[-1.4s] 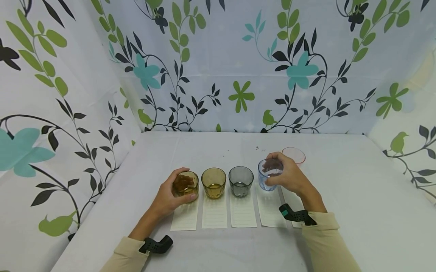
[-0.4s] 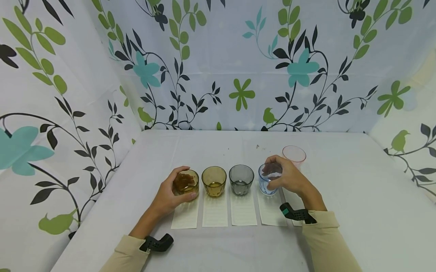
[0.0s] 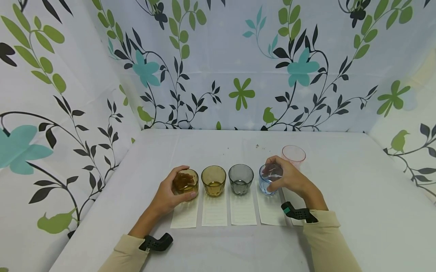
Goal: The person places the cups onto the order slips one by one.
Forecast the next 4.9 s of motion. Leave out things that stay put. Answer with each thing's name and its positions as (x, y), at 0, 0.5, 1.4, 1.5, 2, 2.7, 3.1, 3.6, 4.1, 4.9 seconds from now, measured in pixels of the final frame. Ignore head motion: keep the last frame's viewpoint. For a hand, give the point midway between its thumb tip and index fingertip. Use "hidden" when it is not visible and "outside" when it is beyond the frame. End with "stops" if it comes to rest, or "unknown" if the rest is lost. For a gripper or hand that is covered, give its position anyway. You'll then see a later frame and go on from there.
right hand: (262, 178) (261, 176) (265, 157) (267, 155) (274, 149) (282, 143) (283, 142) (285, 140) (287, 142) (286, 145)

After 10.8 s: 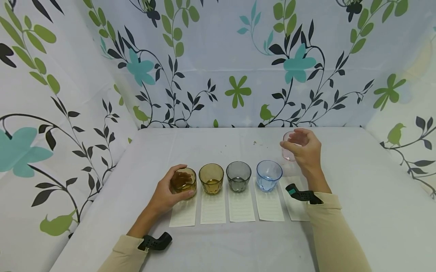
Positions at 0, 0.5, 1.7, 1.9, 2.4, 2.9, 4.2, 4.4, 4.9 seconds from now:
pink glass cup: (293, 147) (294, 146) (296, 145) (297, 144) (300, 145) (301, 146) (297, 153) (297, 154) (300, 157)
right hand: (284, 136) (285, 135) (287, 134) (288, 133) (292, 134) (292, 134) (285, 145) (285, 146) (289, 148)

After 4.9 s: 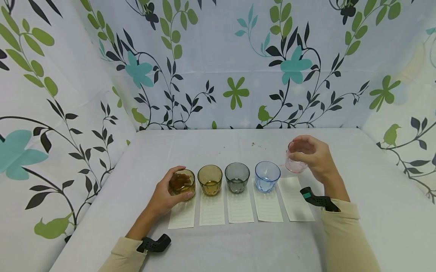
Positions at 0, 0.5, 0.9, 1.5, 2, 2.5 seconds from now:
pink glass cup: (298, 157) (295, 161) (292, 166) (292, 171) (292, 174) hidden
right hand: (287, 149) (284, 154) (281, 160) (280, 166) (280, 169) unknown

